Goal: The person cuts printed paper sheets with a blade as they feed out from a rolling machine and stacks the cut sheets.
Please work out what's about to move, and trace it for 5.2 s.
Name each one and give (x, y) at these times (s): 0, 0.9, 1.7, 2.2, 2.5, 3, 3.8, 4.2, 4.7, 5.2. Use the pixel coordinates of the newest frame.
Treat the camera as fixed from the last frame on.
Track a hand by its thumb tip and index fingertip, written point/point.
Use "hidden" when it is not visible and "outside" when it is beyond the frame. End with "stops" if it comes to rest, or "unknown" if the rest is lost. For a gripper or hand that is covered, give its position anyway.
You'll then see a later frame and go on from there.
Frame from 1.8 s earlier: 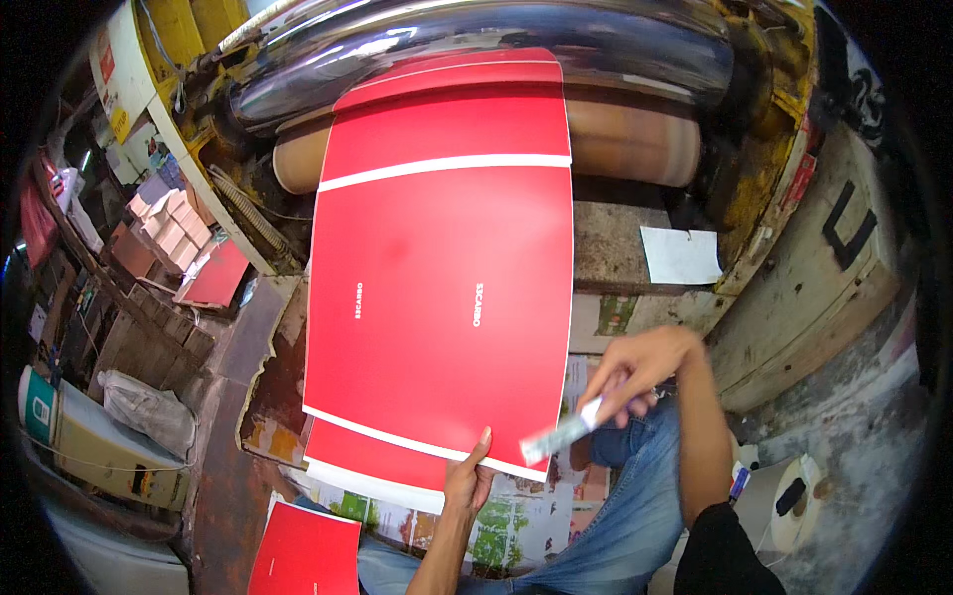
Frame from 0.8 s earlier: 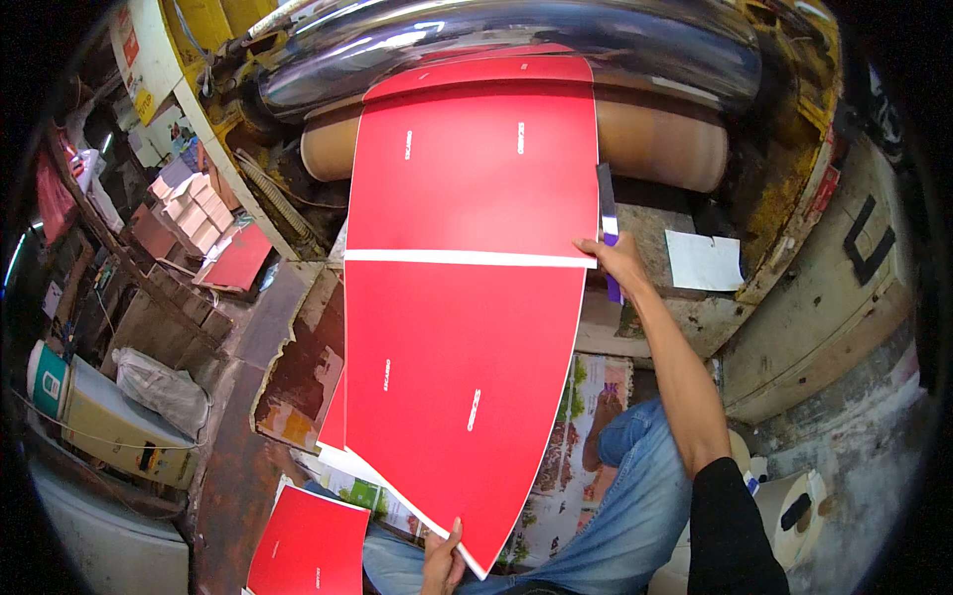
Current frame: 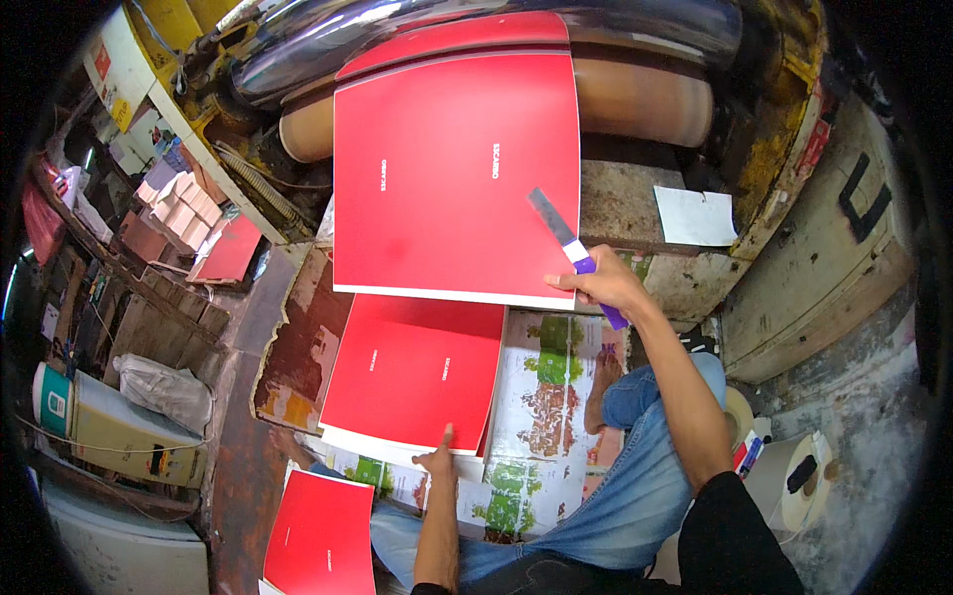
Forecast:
purple-handled blade: (578, 256) (610, 316) (599, 183) (596, 195) (581, 229) (551, 281) (547, 391) (608, 182) (624, 192) (587, 224)
red printed sheet: (410, 367) (392, 413) (392, 413) (392, 413) (392, 413) (392, 413) hidden hidden hidden hidden
red printed sheet: (450, 176) (438, 234) (445, 307) (445, 354) (424, 408) (408, 390) (390, 407) stops
red printed sheet: hidden (453, 73) (453, 73) (460, 128) (453, 146) (461, 184) (484, 241) (451, 290) (449, 337) (430, 395)
red printed sheet: hidden hidden hidden hidden hidden hidden (475, 92) (475, 92) (475, 92) (446, 148)
left hand: (452, 431)/(423, 443) (513, 370)/(507, 352) (491, 452)/(486, 432) (475, 495)/(466, 474) (432, 539)/(427, 520) (427, 462)/(426, 457) (462, 408)/(498, 375) (504, 434)/(494, 414) (480, 480)/(470, 457) (438, 538)/(434, 517)
right hand: (553, 280)/(574, 285) (622, 330)/(613, 329) (599, 179)/(594, 178) (568, 211)/(587, 219) (559, 250)/(576, 254) (533, 300)/(553, 307) (538, 419)/(546, 417) (609, 180)/(602, 182) (598, 184)/(599, 199) (557, 244)/(570, 245)

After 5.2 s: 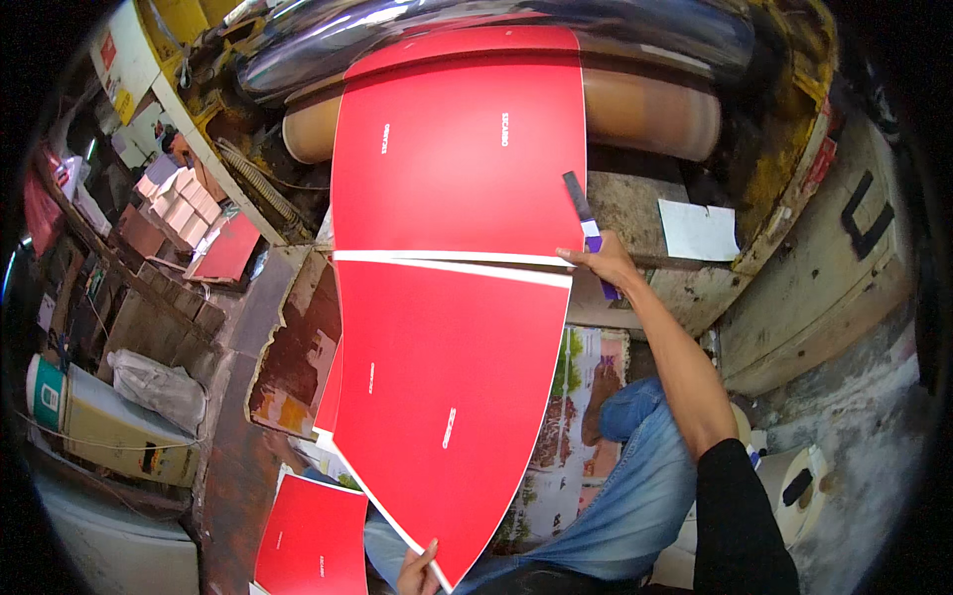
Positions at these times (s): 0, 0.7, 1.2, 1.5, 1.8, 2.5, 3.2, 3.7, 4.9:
purple-handled blade: (591, 234) (569, 294) (583, 349) (613, 361) (622, 163) (603, 198) (586, 268) (567, 325) (611, 210)
red printed sheet: (429, 405) (404, 381) (396, 416) (396, 416) (396, 416) (396, 416) (396, 416) hidden hidden
red printed sheet: (454, 153) (455, 188) (470, 214) (436, 251) (447, 285) (437, 362) (416, 401) (408, 383) (345, 428)
red printed sheet: hidden hidden (476, 69) (476, 69) (476, 69) (445, 123) (442, 179) (498, 204) (409, 309)
left hand: (433, 547)/(429, 525) (434, 452)/(435, 450) (486, 413)/(492, 374) (512, 388)/(503, 371) (503, 427)/(503, 413) (480, 502)/(471, 481) (444, 474)/(439, 468) (482, 444)/(428, 426) (482, 464)/(473, 441)
right hand: (561, 253)/(573, 255) (540, 315)/(549, 322) (575, 399)/(574, 390) (625, 366)/(610, 357) (619, 152)/(615, 154) (571, 204)/(575, 211) (562, 290)/(573, 293) (551, 361)/(570, 359) (611, 203)/(607, 201)

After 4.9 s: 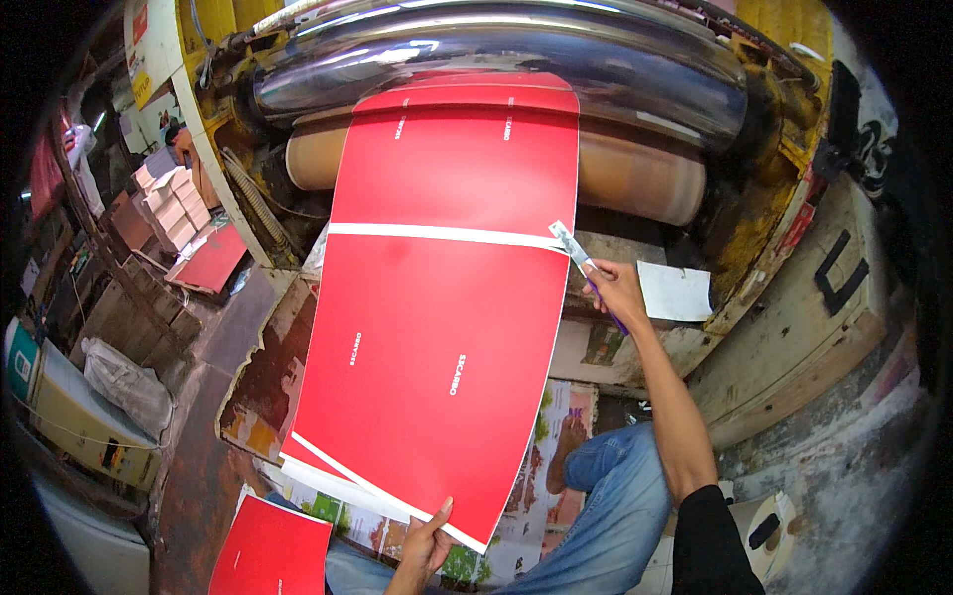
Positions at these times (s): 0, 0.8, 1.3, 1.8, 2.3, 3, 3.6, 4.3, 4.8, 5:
purple-handled blade: (587, 271) (578, 277) (582, 309) (573, 375) (613, 227) (593, 239) (558, 287) (540, 358) (606, 302) (612, 226)
red printed sheet: (420, 364) (388, 466) (344, 463) (344, 463) (344, 463) (344, 463) (344, 463) hidden hidden hidden
red printed sheet: (459, 164) (451, 203) (473, 227) (441, 260) (423, 320) (415, 391) (364, 472) (384, 415) (357, 457) (357, 457)
red printed sheet: hidden hidden hidden (464, 127) (464, 127) (448, 171) (455, 218) (470, 254) (427, 300) (431, 316)
left hand: (447, 505)/(440, 483) (397, 552)/(385, 535) (464, 494)/(407, 468) (467, 429)/(484, 403) (452, 449)/(443, 431) (425, 520)/(422, 505) (377, 573)/(365, 556) (380, 473)/(353, 487) (471, 428)/(468, 412) (474, 451)/(479, 439)
right hand: (588, 265)/(584, 262) (554, 280)/(568, 294) (563, 333)/(589, 340) (571, 408)/(580, 404) (616, 216)/(610, 215) (564, 234)/(564, 246) (534, 309)/(552, 314) (507, 390)/(529, 395) (614, 314)/(600, 305) (615, 216)/(608, 216)

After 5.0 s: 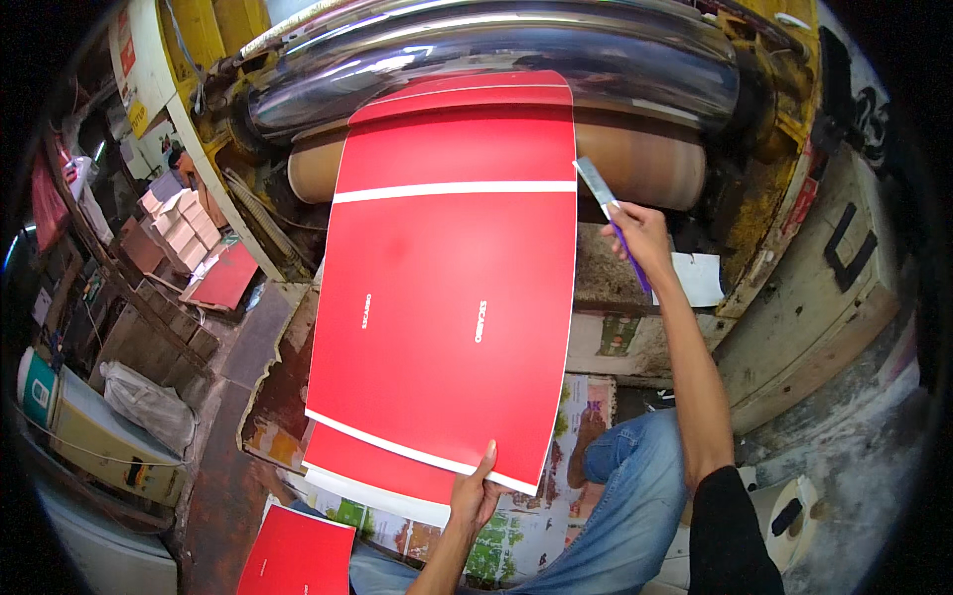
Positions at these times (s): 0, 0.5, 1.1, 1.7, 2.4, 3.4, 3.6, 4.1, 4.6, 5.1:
purple-handled blade: (612, 217) (591, 250) (595, 252) (568, 302) (541, 376) (582, 269) (613, 271) (561, 302) (547, 334) (535, 396)
red printed sheet: (436, 320) (429, 361) (425, 411) (383, 455) (387, 438) (387, 438) (387, 438) (387, 438) hidden hidden
red printed sheet: (459, 149) (459, 149) (439, 193) (447, 238) (484, 299) (420, 380) (419, 401) (389, 468) (392, 421) (388, 451)
red printed sheet: hidden hidden hidden hidden (448, 179) (448, 179) (448, 179) (450, 206) (439, 241) (454, 276)
left hand: (488, 451)/(493, 438) (467, 496)/(466, 479) (452, 549)/(449, 529) (411, 539)/(400, 527) (470, 483)/(412, 467) (458, 509)/(451, 490) (449, 530)/(441, 509) (424, 577)/(415, 563) (418, 484)/(397, 490) (482, 467)/(448, 442)
right hand: (614, 207)/(607, 208) (590, 248)/(587, 250) (570, 245)/(571, 271) (546, 320)/(566, 327) (529, 420)/(545, 412) (587, 263)/(583, 260) (590, 265)/(590, 245) (571, 304)/(546, 289) (551, 346)/(535, 328) (550, 401)/(547, 388)

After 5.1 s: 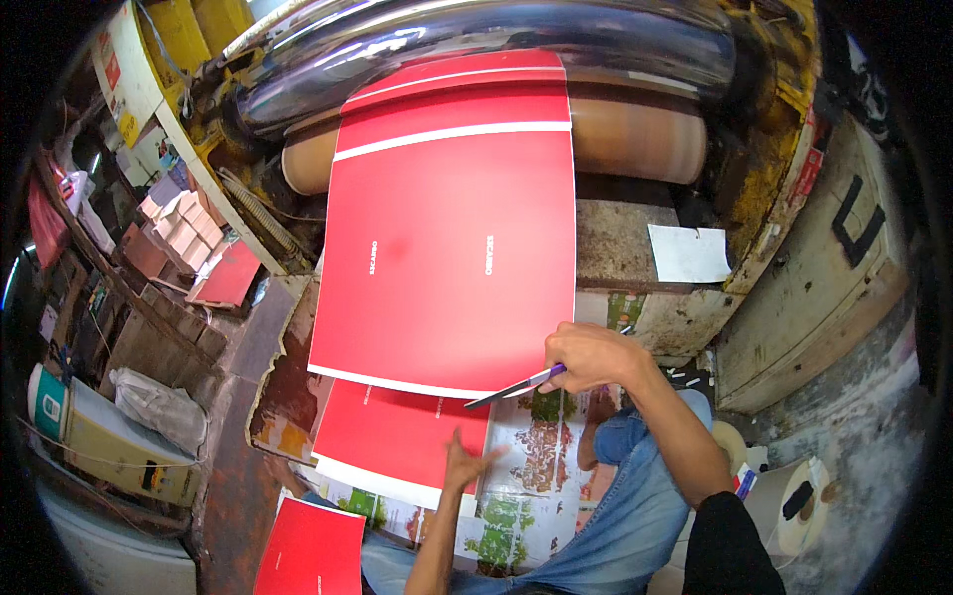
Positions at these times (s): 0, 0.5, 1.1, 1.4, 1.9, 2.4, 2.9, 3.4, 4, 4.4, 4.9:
purple-handled blade: (539, 378) (596, 227) (604, 219) (575, 234) (551, 271) (549, 305) (545, 380) (590, 207) (594, 255) (595, 276) (567, 302)
red printed sheet: (442, 257) (424, 300) (401, 346) (355, 388) (405, 421) (412, 405) stops
red printed sheet: (451, 110) (451, 110) (451, 110) (433, 161) (444, 194) (457, 225) (454, 267) (430, 315) (428, 381) (425, 416) (404, 469)
red printed sheet: hidden hidden hidden hidden hidden hidden (449, 134) (449, 134) (449, 134) (449, 134) (416, 220)
left hand: (490, 451)/(456, 427) (477, 431)/(472, 416) (457, 493)/(446, 471) (463, 521)/(445, 503) (429, 491)/(425, 490) (474, 474)/(410, 468) (488, 422)/(482, 394) (494, 453)/(478, 434) (480, 517)/(464, 497) (464, 553)/(447, 531) (430, 590)/(411, 573)
right hand: (554, 383)/(552, 370) (589, 230)/(580, 222) (594, 218)/(588, 195) (585, 229)/(557, 209) (567, 275)/(550, 263) (556, 319)/(551, 300) (550, 394)/(556, 377) (587, 197)/(581, 197) (594, 240)/(592, 246) (588, 288)/(589, 276) (585, 300)/(553, 283)

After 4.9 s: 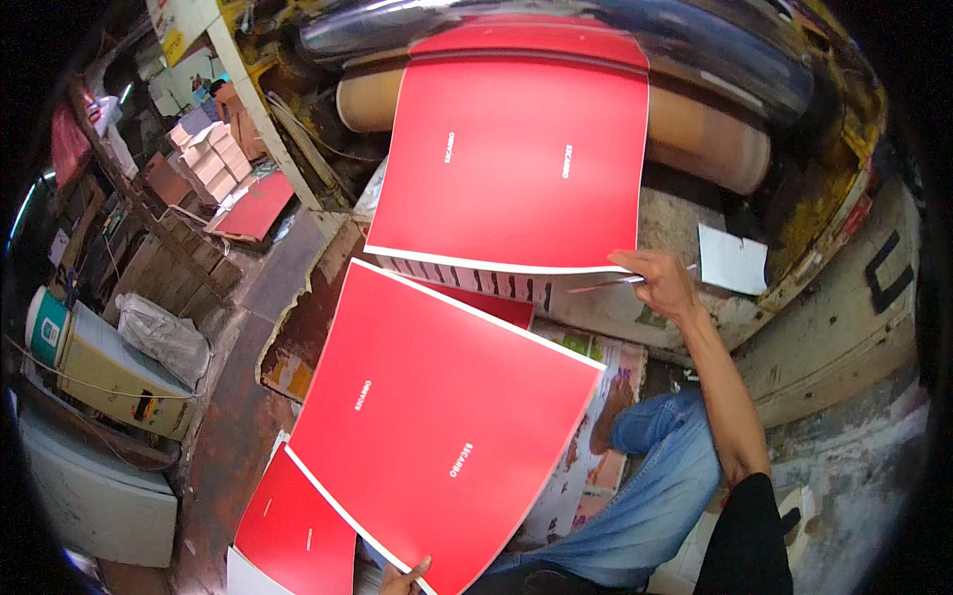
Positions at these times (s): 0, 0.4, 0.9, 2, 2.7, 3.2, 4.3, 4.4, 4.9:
purple-handled blade: (625, 280) (611, 308) (596, 368) (653, 224) (620, 252) (623, 294) (669, 199) (661, 203) (659, 239)
red printed sheet: (424, 424) (422, 376) (431, 385) (431, 385) (431, 385) hidden hidden hidden hidden
red printed sheet: (514, 161) (538, 181) (547, 216) (480, 321) (421, 379) (443, 354) (443, 354) hidden hidden
red printed sheet: hidden hidden (561, 76) (561, 76) (533, 143) (557, 180) (488, 280) (481, 292) (470, 340)
left hand: (431, 555)/(411, 534) (441, 452)/(432, 444) (488, 415)/(462, 395) (487, 474)/(479, 454) (439, 459)/(437, 456) (485, 435)/(434, 429) (504, 427)/(493, 409) (497, 438)/(485, 418) (477, 482)/(465, 462)
right hand: (643, 281)/(616, 258) (628, 311)/(608, 296) (610, 366)/(593, 355) (664, 218)/(656, 181) (634, 258)/(615, 240) (634, 303)/(624, 289) (668, 190)/(662, 188) (662, 192)/(657, 193) (656, 236)/(652, 239)

